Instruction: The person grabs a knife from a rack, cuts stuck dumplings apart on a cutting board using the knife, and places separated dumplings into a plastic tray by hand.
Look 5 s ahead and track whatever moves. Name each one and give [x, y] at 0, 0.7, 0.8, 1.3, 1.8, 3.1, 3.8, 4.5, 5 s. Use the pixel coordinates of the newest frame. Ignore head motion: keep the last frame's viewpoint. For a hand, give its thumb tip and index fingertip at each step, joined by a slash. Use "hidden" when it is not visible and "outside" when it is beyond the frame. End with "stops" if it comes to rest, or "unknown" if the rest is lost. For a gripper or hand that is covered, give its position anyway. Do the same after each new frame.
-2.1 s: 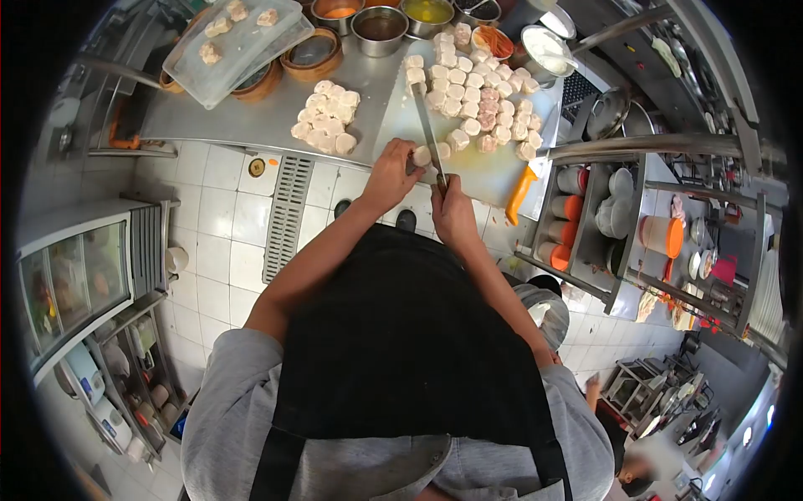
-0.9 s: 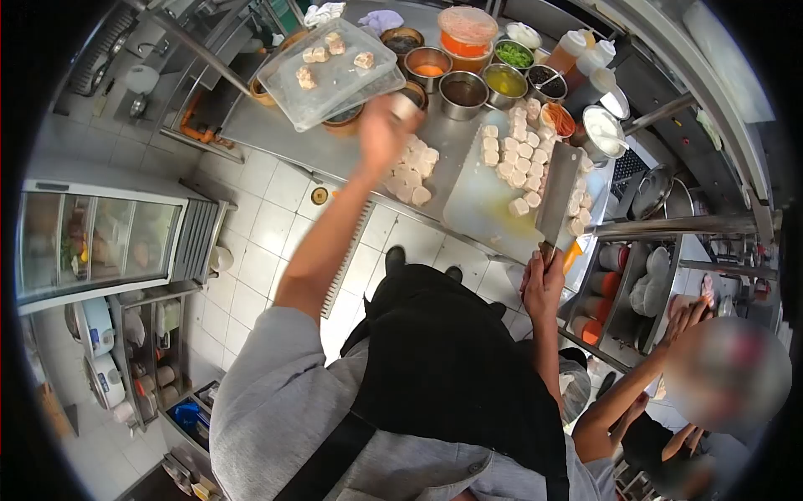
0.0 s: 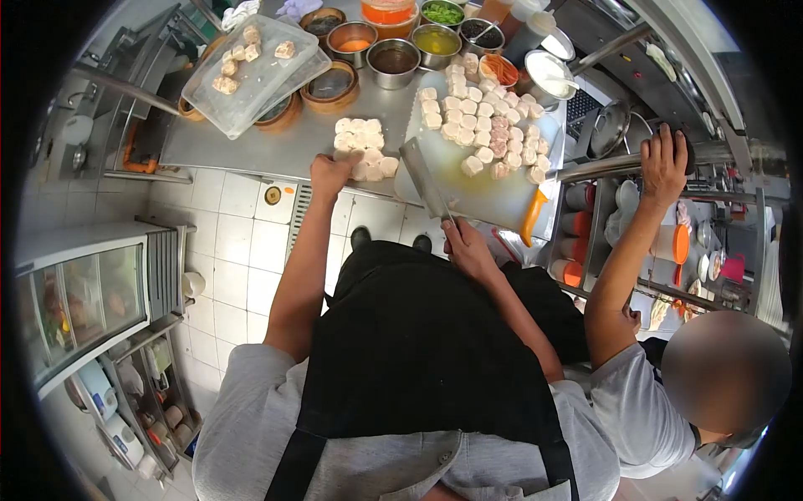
steel cleaver: [425, 182] [456, 150] [455, 143] [443, 158] [456, 146] [467, 178] [461, 150] [447, 160] [460, 134]
large clump of stuck dumplings: [364, 149] [401, 159] [417, 171] [412, 173] [397, 163] [395, 127] stops
small clump of stuck dumplings: hidden hidden hidden hidden hidden [415, 176] [423, 172] [419, 172] [432, 177]
left hand: [359, 154]/[338, 162] [400, 171]/[377, 165] [414, 179]/[393, 169] [418, 182]/[394, 174] [391, 166]/[375, 161] [405, 173]/[396, 174] [412, 166]/[400, 170] [408, 174]/[392, 159] [427, 197]/[413, 159]
right hand: [445, 220]/[447, 234] [462, 212]/[464, 209] [460, 205]/[466, 200] [451, 210]/[459, 200] [461, 189]/[457, 191] [464, 234]/[471, 236] [463, 207]/[473, 213] [447, 216]/[460, 214] [465, 191]/[470, 188]

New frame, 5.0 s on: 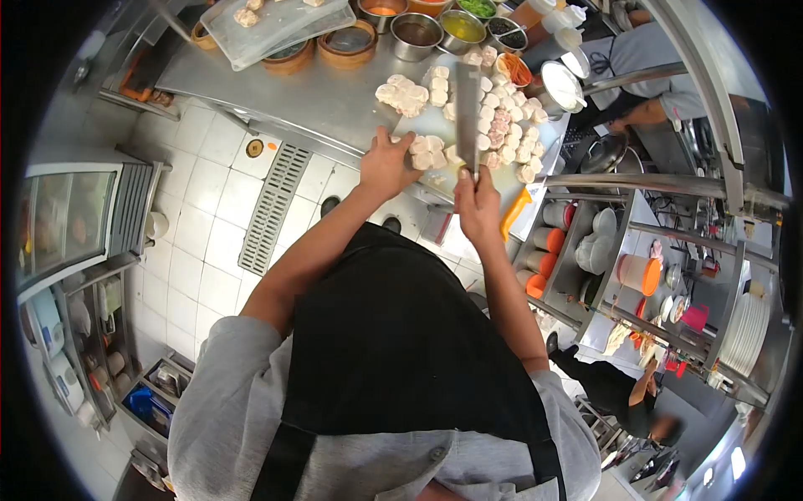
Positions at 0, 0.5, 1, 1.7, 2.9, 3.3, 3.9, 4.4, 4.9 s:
steel cleaver: [468, 115] [449, 103] [443, 116] [445, 109] [445, 161] [449, 150] [430, 133] [420, 125] [459, 121]
small clump of stuck dumplings: [427, 153] [430, 155] [425, 156] [429, 155] [424, 150] [418, 148] [407, 146] [402, 145] [419, 146]
left hand: [417, 171]/[412, 131] [419, 176]/[415, 134] [419, 170]/[420, 132] [419, 169]/[421, 133] [423, 169]/[418, 131] [411, 163]/[409, 124] [400, 155]/[400, 135] [398, 155]/[402, 135] [410, 157]/[424, 128]
right hand: [460, 170]/[464, 169] [442, 152]/[456, 147] [438, 157]/[450, 159] [442, 154]/[453, 160] [435, 203]/[447, 203] [436, 191]/[444, 197] [412, 176]/[425, 178] [406, 166]/[420, 168] [429, 158]/[441, 159]

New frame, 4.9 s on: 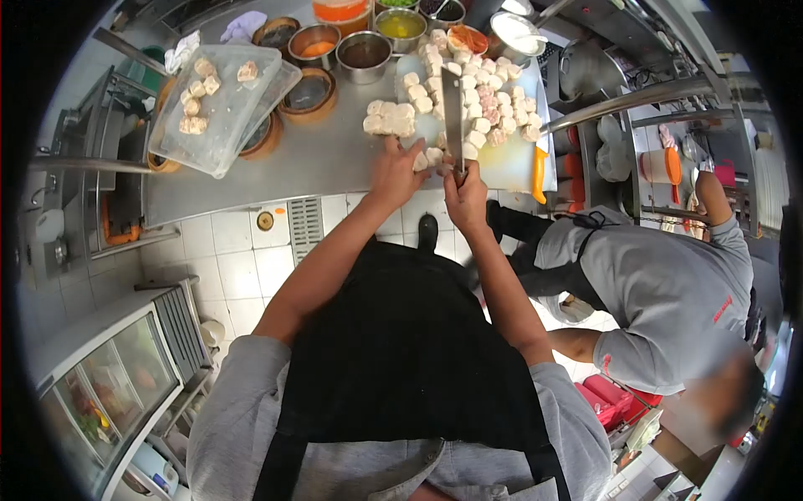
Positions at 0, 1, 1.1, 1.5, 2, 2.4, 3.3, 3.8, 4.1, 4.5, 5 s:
steel cleaver: [453, 120] [439, 112] [435, 106] [251, 47] [426, 113] [445, 155] [456, 122] [478, 127] [493, 143] [490, 151] [484, 168]
small clump of stuck dumplings: [427, 158] [420, 154] [414, 154] [248, 103] hidden hidden hidden hidden hidden hidden hidden
pale dumpling: hidden hidden hidden hidden [377, 161] [421, 161] [417, 158] [443, 149] [369, 128] [237, 80] hidden
left hand: [424, 171]/[422, 139] [414, 165]/[414, 141] [404, 165]/[404, 140] [248, 114]/[240, 92] [368, 117]/[369, 133] [426, 161]/[412, 145] [414, 169]/[411, 149] [438, 172]/[440, 141] [386, 136]/[372, 115] [273, 77]/[256, 63] [432, 164]/[439, 143]
right hand: [445, 168]/[455, 163] [430, 160]/[436, 152] [420, 159]/[427, 148] [263, 96]/[272, 83] [428, 169]/[438, 164] [437, 203]/[447, 202] [434, 177]/[447, 174] [457, 176]/[465, 179] [471, 189]/[473, 198] [471, 199]/[474, 205] [468, 215]/[475, 218]

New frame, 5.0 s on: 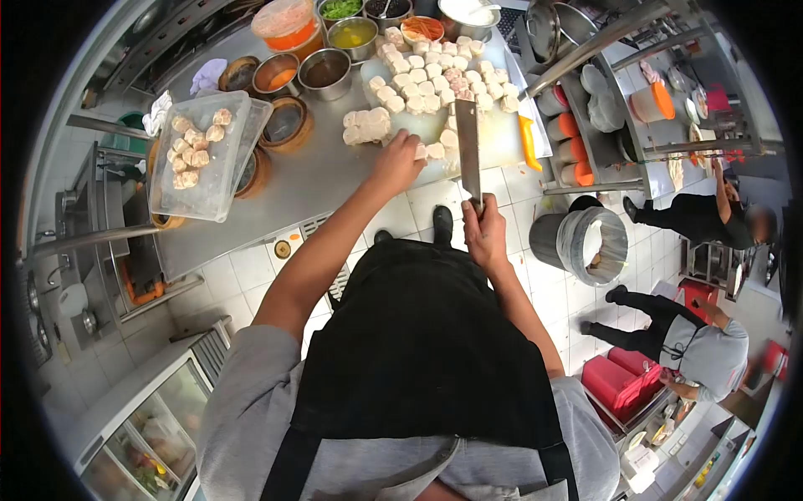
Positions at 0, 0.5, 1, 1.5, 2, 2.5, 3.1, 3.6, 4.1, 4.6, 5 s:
steel cleaver: [468, 150] [437, 113] [425, 124] [422, 129] [475, 112] [484, 120] [490, 117] [495, 110] [461, 112] [463, 127] [435, 99]
large clump of stuck dumplings: [366, 127] [366, 127] [366, 127] [366, 127] [366, 127] [366, 127] [366, 127] [366, 127] [366, 127] [370, 129] [416, 140]
pale dumpling: [433, 150] [417, 155] [417, 144] [413, 151] [383, 135] [212, 158] hidden hidden hidden hidden hidden
pale dumpling: hidden hidden hidden hidden hidden hidden hidden [413, 137] [181, 157] hidden hidden
left hand: [419, 159]/[420, 137] [416, 163]/[407, 148] [415, 161]/[402, 136] [421, 162]/[407, 134] [389, 141]/[373, 126] [321, 120]/[299, 111] [461, 133]/[439, 112] [422, 141]/[406, 124] [210, 133]/[185, 136] [361, 146]/[353, 111] [417, 161]/[390, 131]
right hand: [464, 200]/[472, 202] [435, 173]/[447, 164] [435, 169]/[446, 167] [434, 171]/[443, 169] [471, 159]/[476, 169] [484, 169]/[490, 177] [498, 167]/[503, 170] [510, 157]/[512, 159] [486, 154]/[489, 158] [485, 171]/[487, 175] [465, 151]/[468, 148]

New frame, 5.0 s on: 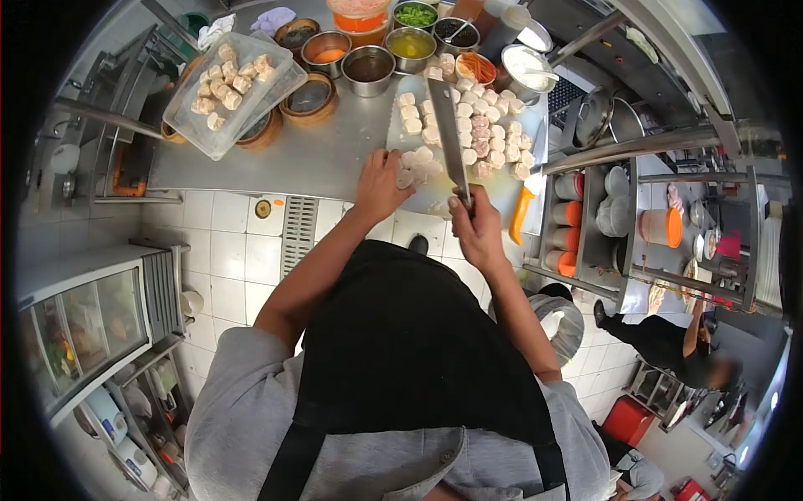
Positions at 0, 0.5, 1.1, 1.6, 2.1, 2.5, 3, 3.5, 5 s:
steel cleaver: [448, 138] [441, 82] [448, 84] [431, 114] [437, 144] [416, 136] [391, 149] [419, 156] [473, 158]
large clump of stuck dumplings: [417, 167] [413, 176] [414, 176] [413, 177] [410, 181] [407, 176] [401, 183] [401, 190] hidden
left hand: [409, 187]/[398, 149] [406, 195]/[390, 161] [408, 195]/[393, 162] [408, 196]/[393, 164] [411, 197]/[390, 170] [411, 195]/[388, 161] [410, 198]/[391, 169] [396, 203]/[388, 179] [270, 86]/[252, 73]
right hand: [452, 197]/[457, 195] [430, 160]/[443, 149] [435, 160]/[447, 156] [439, 167]/[448, 172] [436, 187]/[443, 191] [432, 182]/[441, 175] [410, 183]/[423, 177] [434, 202]/[444, 199] [471, 207]/[476, 213]

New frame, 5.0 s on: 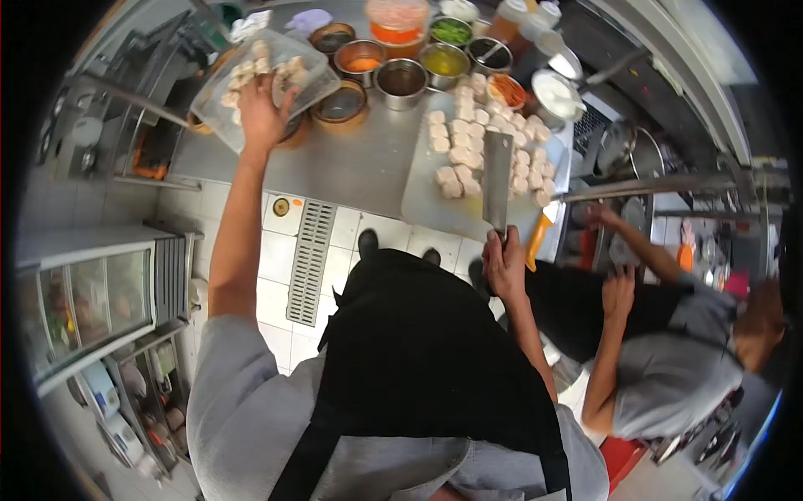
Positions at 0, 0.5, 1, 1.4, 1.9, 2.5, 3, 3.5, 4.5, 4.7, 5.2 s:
steel cleaver: [497, 182] [472, 177] [459, 161] [487, 159] [494, 175] [484, 170] [461, 158] [457, 168] [505, 175] [501, 179] [492, 179]
stuck dumpling pair: [449, 182] [446, 194] [444, 197] [453, 191] [464, 183] [458, 183] [443, 193] [443, 193] [438, 178] [297, 97] hidden
left hand: [303, 89]/[286, 74] [439, 205]/[438, 183] [438, 210]/[430, 192] [455, 201]/[450, 172] [455, 190]/[461, 162] [451, 191]/[448, 172] [438, 199]/[431, 184] [442, 200]/[436, 183] [439, 184]/[438, 165] [309, 103]/[300, 86] [406, 124]/[430, 105]
right hand: [490, 231]/[494, 236] [471, 227]/[478, 223] [456, 218]/[466, 211] [483, 213]/[490, 212] [489, 221]/[495, 225] [481, 214]/[488, 215] [459, 209]/[467, 205] [458, 217]/[468, 216] [497, 219]/[497, 228] [493, 224]/[493, 233] [486, 224]/[487, 231]

